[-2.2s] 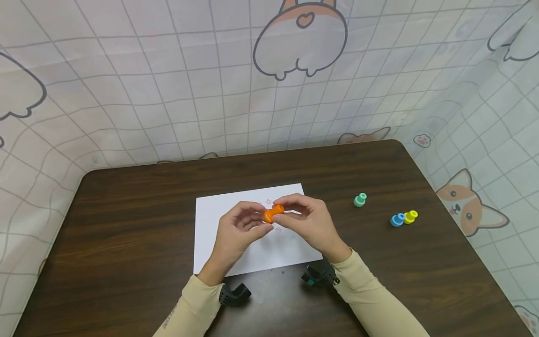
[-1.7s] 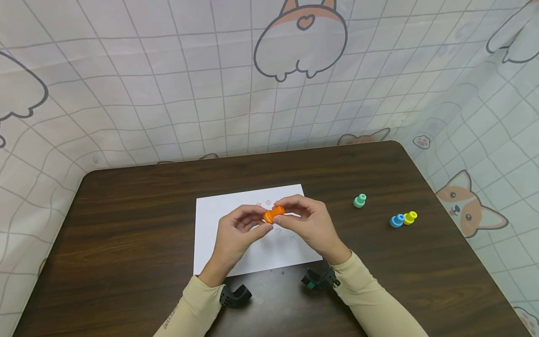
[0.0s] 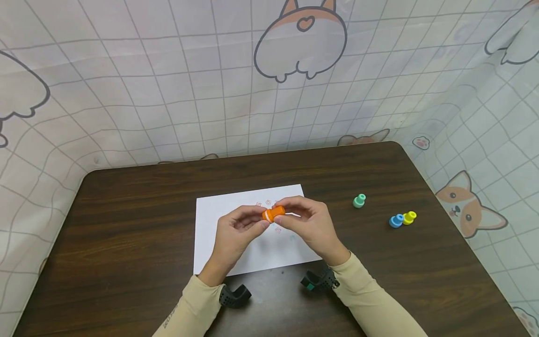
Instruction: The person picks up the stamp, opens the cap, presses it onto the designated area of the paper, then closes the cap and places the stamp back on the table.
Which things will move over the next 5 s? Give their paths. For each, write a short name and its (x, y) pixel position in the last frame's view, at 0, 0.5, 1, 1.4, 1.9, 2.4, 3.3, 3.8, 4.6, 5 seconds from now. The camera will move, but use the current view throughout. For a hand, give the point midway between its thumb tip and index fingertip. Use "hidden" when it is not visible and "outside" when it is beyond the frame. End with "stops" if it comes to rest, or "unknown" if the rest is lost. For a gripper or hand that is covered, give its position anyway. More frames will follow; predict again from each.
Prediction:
orange stamp: (276, 213) (277, 212) (283, 207) (290, 208) (291, 214) (290, 217) (286, 225) (284, 228) (283, 234) (282, 235)
orange stamp cap: (264, 216) (262, 215) (256, 212) (253, 212) (253, 215) stops
left hand: (267, 214) (263, 213) (257, 211) (254, 211) (253, 214) stops
right hand: (274, 211) (275, 211) (280, 205) (288, 206) (289, 211) (288, 215) (283, 222) (282, 227) (280, 231) (280, 233)

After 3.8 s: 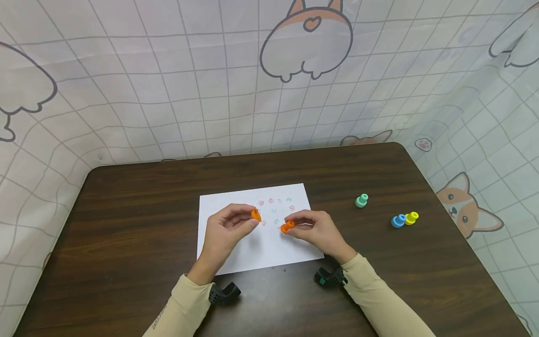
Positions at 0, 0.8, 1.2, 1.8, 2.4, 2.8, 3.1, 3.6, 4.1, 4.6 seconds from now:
orange stamp: (287, 227) (285, 232) stops
right hand: (285, 225) (283, 229) (283, 232) stops

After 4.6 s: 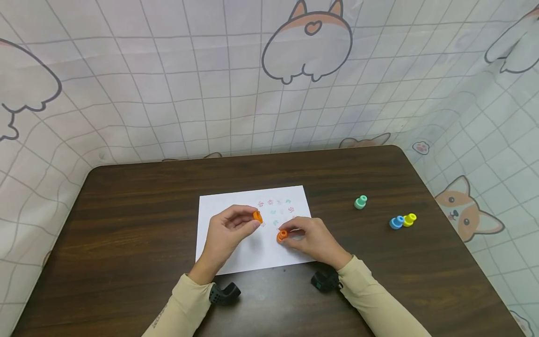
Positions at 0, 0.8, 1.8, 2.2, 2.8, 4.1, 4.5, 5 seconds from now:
orange stamp: (282, 235) (285, 213) (272, 204) (267, 210) stops
right hand: (280, 234) (283, 214) (271, 205) (267, 211) stops

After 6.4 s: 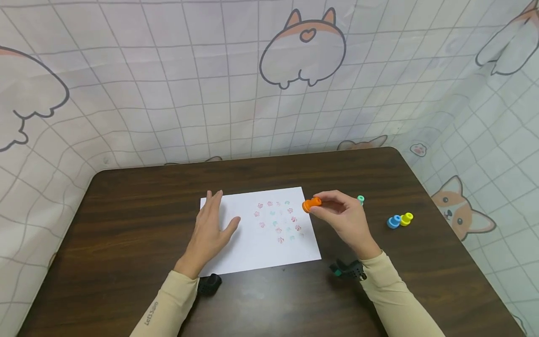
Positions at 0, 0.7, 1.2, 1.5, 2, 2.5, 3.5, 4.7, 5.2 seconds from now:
orange stamp: (312, 203) (345, 209) (362, 214) (368, 217) (373, 221) (373, 224) (381, 224) stops
orange stamp cap: (306, 207) (338, 212) (355, 216) (362, 219) (368, 224) (369, 227) (377, 227) stops
left hand: (231, 203) (232, 222) (230, 226) (230, 226) unknown
right hand: (311, 203) (341, 208) (357, 213) (362, 216) (367, 219) (367, 222) (375, 222) (378, 201) (363, 191)

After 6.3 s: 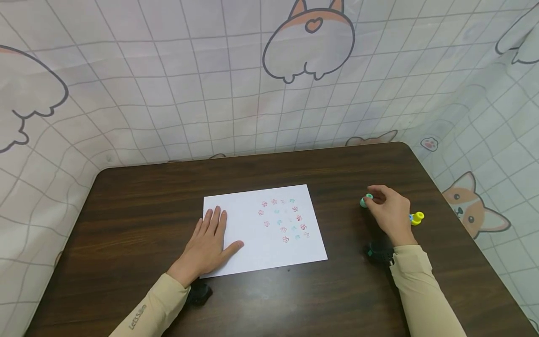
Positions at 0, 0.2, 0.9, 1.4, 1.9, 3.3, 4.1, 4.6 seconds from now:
mint green stamp: (366, 200) (367, 200) (364, 202) (359, 196) (351, 190) (299, 200) (279, 216) (276, 218)
mint green stamp cap: (363, 204) (363, 204) (361, 206) (354, 200) (346, 193) (293, 204) (274, 219) (269, 223)
right hand: (363, 192) (363, 193) (359, 197) (354, 193) (348, 185) (299, 198) (279, 213) (275, 216)

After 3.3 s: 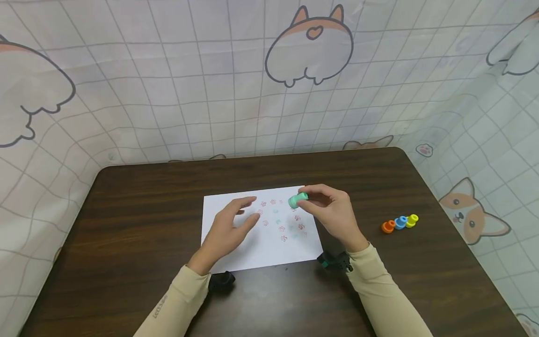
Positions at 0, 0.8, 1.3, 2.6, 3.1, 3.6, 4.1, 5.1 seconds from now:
mint green stamp: (298, 199) (279, 214) (276, 217) (272, 219) (273, 219) (273, 219) (275, 218) (280, 218)
mint green stamp cap: (292, 203) (273, 218) (268, 222) (265, 224) (266, 223) (265, 223) (264, 222) (259, 217)
left hand: (257, 206) (268, 215) (269, 219) (266, 220) (266, 220) (266, 220) (265, 219) (259, 214)
right hand: (298, 198) (279, 212) (275, 214) (271, 216) (272, 215) (272, 216) (274, 215) (279, 215)

